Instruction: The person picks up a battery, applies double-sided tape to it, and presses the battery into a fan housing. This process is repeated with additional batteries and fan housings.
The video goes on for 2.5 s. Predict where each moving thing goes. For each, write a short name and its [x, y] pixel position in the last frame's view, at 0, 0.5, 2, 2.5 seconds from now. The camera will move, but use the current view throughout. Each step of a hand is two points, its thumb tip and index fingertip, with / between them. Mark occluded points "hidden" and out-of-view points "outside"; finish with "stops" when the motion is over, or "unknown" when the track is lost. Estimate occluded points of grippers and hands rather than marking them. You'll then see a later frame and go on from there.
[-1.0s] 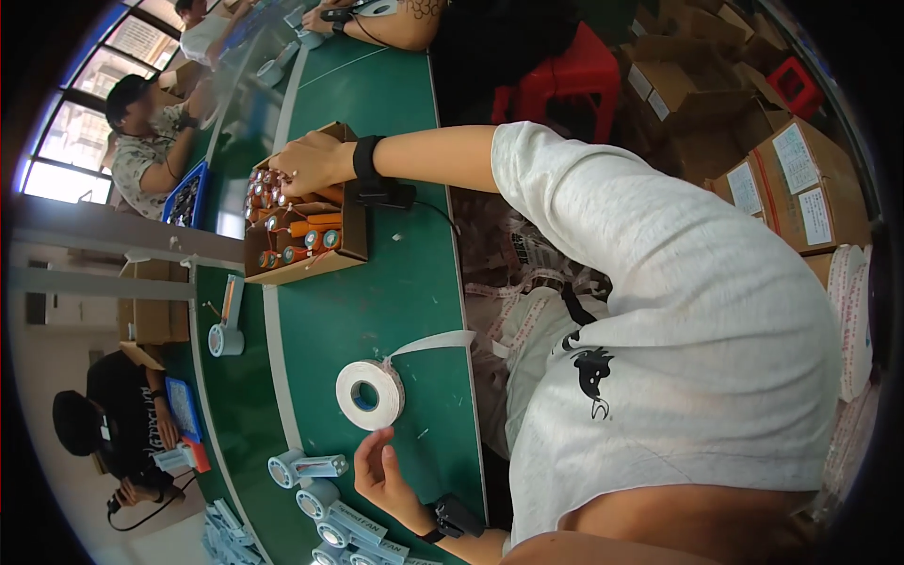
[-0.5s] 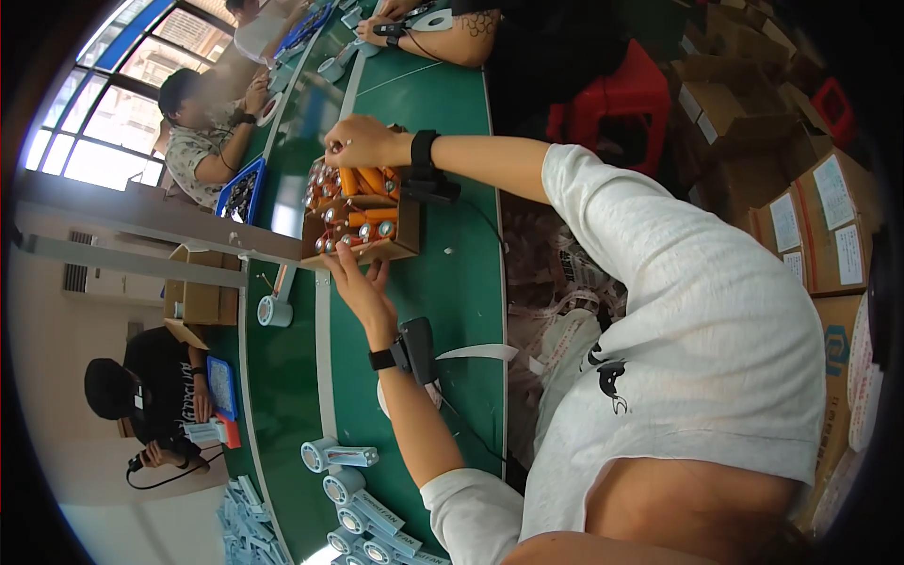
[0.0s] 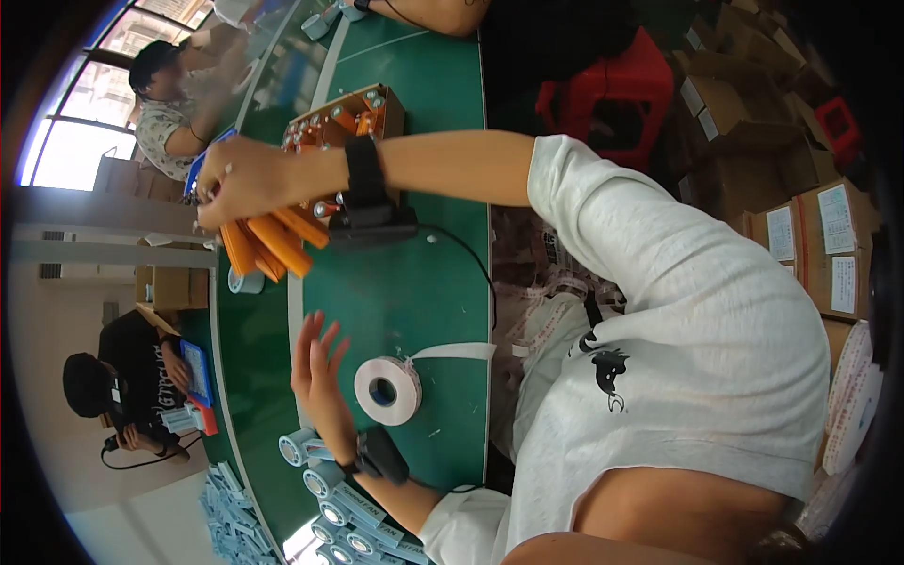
white double-sided tape roll: [387, 390] [387, 390] [337, 457] [319, 440]
bunch of orange batteries: [270, 240] [334, 298] stops
orange battery with wire: hidden hidden [336, 390] [311, 381]
left hand: [314, 341]/[310, 318] [351, 466]/[320, 447] [375, 440]/[337, 444] [352, 414]/[322, 428]
right hand: [206, 219]/[221, 207] [290, 283]/[277, 264] [328, 411]/[319, 399] [286, 364]/[279, 373]

